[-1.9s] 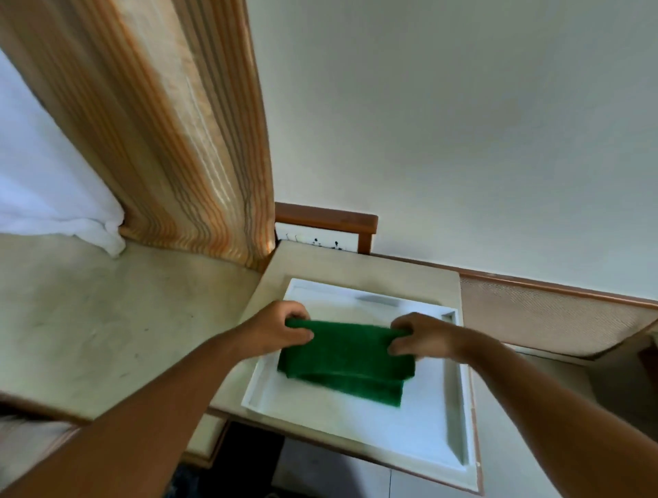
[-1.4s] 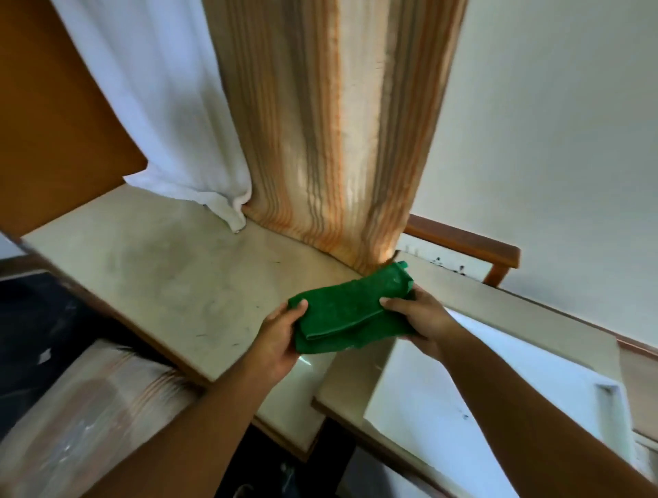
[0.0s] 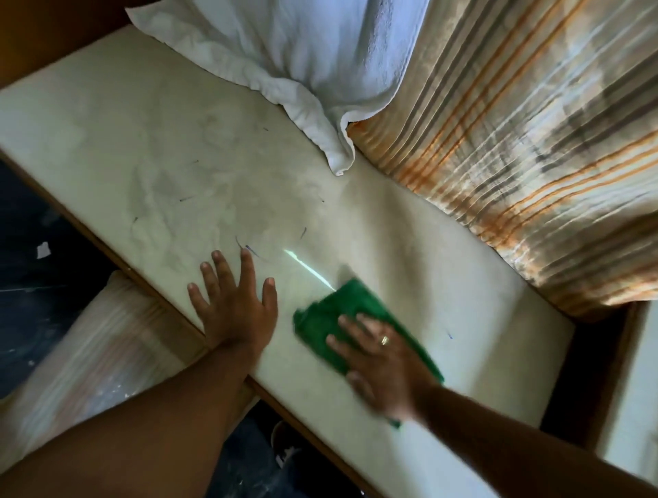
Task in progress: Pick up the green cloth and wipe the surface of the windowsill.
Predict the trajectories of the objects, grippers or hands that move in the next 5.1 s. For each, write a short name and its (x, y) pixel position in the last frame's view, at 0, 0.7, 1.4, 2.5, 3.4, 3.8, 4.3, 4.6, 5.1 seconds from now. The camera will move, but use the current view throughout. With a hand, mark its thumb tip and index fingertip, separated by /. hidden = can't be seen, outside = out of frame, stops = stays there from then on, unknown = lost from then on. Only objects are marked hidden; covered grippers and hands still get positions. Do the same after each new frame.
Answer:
green cloth: (362, 344) (371, 276) (349, 371) (322, 306) (237, 248) (267, 171) (250, 163) (184, 208) (213, 158)
left hand: (267, 285)/(241, 255) (264, 282)/(240, 255) (265, 288)/(241, 257) (171, 194)/(150, 169) (149, 177)/(133, 154) (110, 162)/(86, 144) stops
right hand: (353, 374)/(336, 338) (343, 280)/(345, 248) (329, 392)/(329, 351) (303, 324)/(300, 293) (212, 270)/(212, 241) (246, 182)/(246, 151) (246, 171)/(234, 150) (173, 233)/(155, 206) (191, 169)/(188, 145)

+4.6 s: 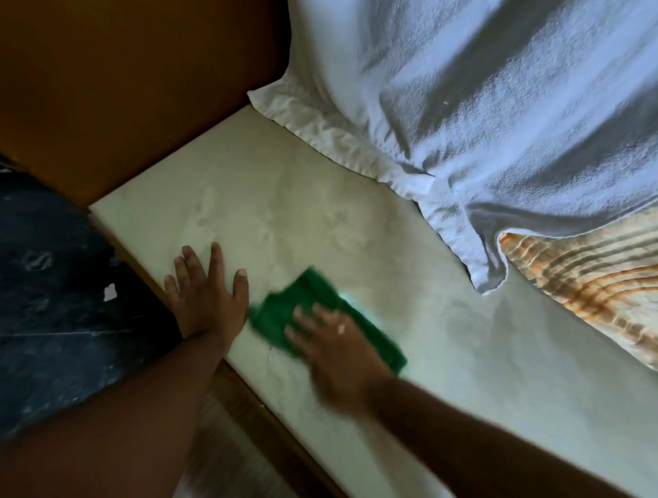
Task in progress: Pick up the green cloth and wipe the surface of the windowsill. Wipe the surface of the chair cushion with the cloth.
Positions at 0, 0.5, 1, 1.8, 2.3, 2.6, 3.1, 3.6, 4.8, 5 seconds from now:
green cloth: (322, 334) (347, 267) (299, 362) (342, 394) (330, 292) (606, 459) outside outside (226, 460) (226, 449)
left hand: (238, 275)/(210, 248) (238, 274)/(212, 248) (237, 273)/(212, 247) (239, 274)/(214, 248) (239, 274)/(213, 247) (240, 275)/(213, 249) (338, 372)/(310, 342) outside/(369, 476) (106, 495)/(99, 482) (101, 487)/(108, 481)
right hand: (313, 368)/(289, 329) (324, 281)/(317, 250) (279, 389)/(260, 353) (320, 433)/(307, 378) (302, 302)/(304, 263) (570, 457)/(584, 414) outside outside (209, 487)/(205, 446) (213, 469)/(205, 435)

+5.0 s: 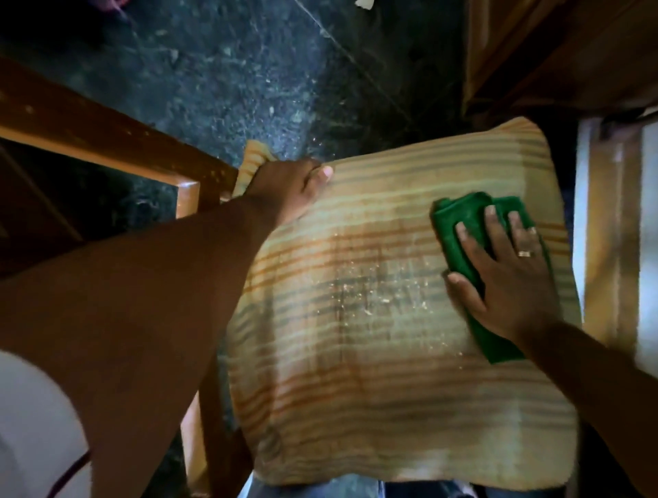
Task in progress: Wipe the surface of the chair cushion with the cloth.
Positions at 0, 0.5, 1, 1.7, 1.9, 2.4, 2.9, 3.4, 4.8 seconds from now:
green cloth: (490, 271) (314, 347) (353, 253) (322, 353) (412, 310) (401, 405) (458, 315) (415, 274) (361, 336)
left hand: (328, 165)/(321, 169) (327, 168)/(315, 182) (328, 169)/(321, 176) (327, 166)/(318, 180) (326, 168)/(319, 167) (352, 233)/(329, 184) (344, 288)/(338, 238) (344, 287)/(338, 237) (312, 244)/(304, 200)
right hand: (453, 274)/(463, 229) (303, 366)/(279, 342) (319, 254)/(320, 214) (295, 374)/(279, 343) (390, 322)/(373, 288) (374, 436)/(353, 395) (426, 314)/(431, 269) (382, 275)/(386, 232) (331, 354)/(321, 313)

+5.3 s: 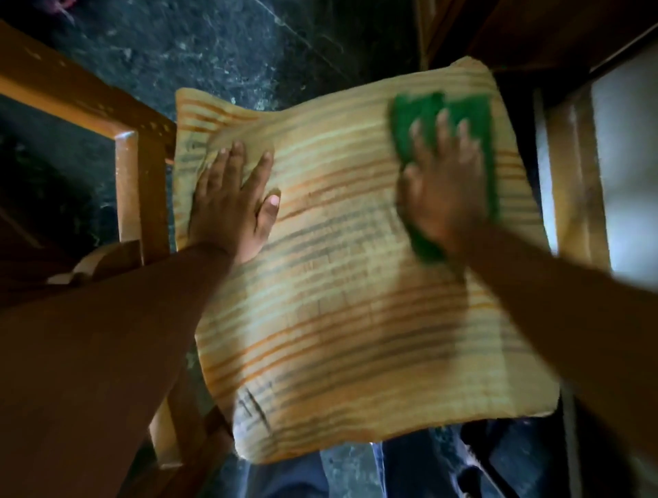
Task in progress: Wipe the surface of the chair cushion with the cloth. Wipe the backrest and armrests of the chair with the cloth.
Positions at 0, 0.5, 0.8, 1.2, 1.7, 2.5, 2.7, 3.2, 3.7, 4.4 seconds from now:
green cloth: (444, 169) (522, 281) (453, 194) (334, 163) (385, 366) hidden hidden hidden hidden hidden
left hand: (272, 199)/(265, 155) (274, 204)/(253, 163) (300, 330)/(242, 296) (296, 333)/(243, 294) (295, 332)/(272, 296) unknown
right hand: (411, 167)/(423, 126) (484, 276)/(497, 233) (410, 190)/(423, 150) (312, 175)/(296, 136) (375, 392)/(343, 353) unknown

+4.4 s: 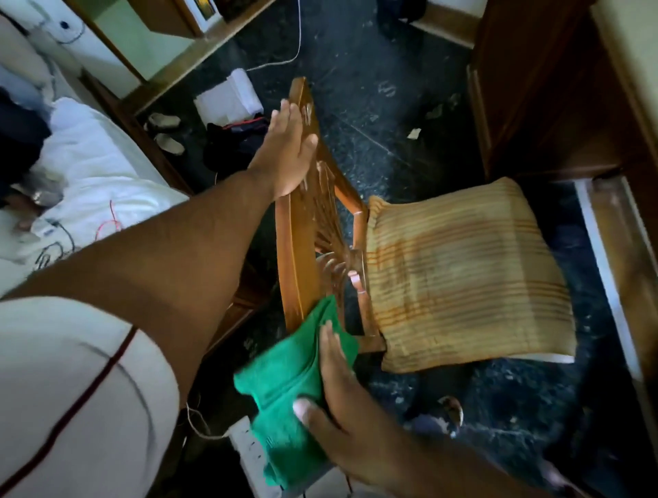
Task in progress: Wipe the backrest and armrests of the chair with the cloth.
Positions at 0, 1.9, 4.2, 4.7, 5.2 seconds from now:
green cloth: (294, 388) (283, 176) (340, 185) (285, 120) (362, 212)
left hand: (312, 137)/(288, 108) (329, 40)/(344, 27) (333, 177)/(326, 178) (296, 106)/(283, 87) (369, 176)/(364, 190)
right hand: (297, 391)/(327, 319) (272, 184)/(305, 144) (329, 170)/(336, 184) (316, 163)/(320, 190) (377, 209)/(395, 223)

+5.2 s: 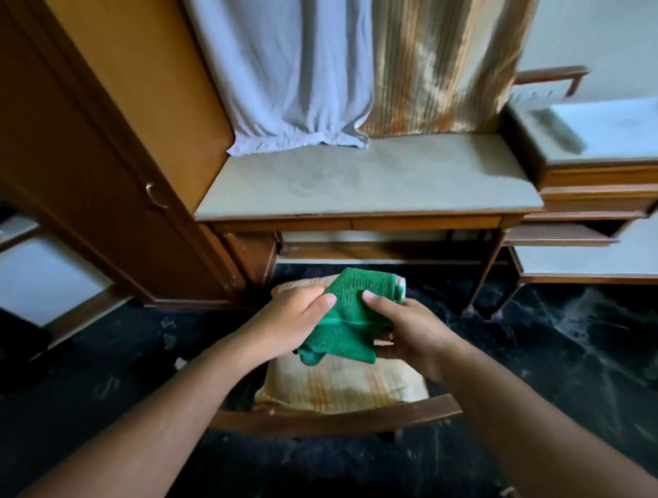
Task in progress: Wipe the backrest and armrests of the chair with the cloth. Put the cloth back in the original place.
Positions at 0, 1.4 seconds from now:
green cloth: (350, 315) (656, 117)
left hand: (336, 296)/(329, 317) (612, 114)/(608, 117)
right hand: (358, 295)/(354, 302) outside

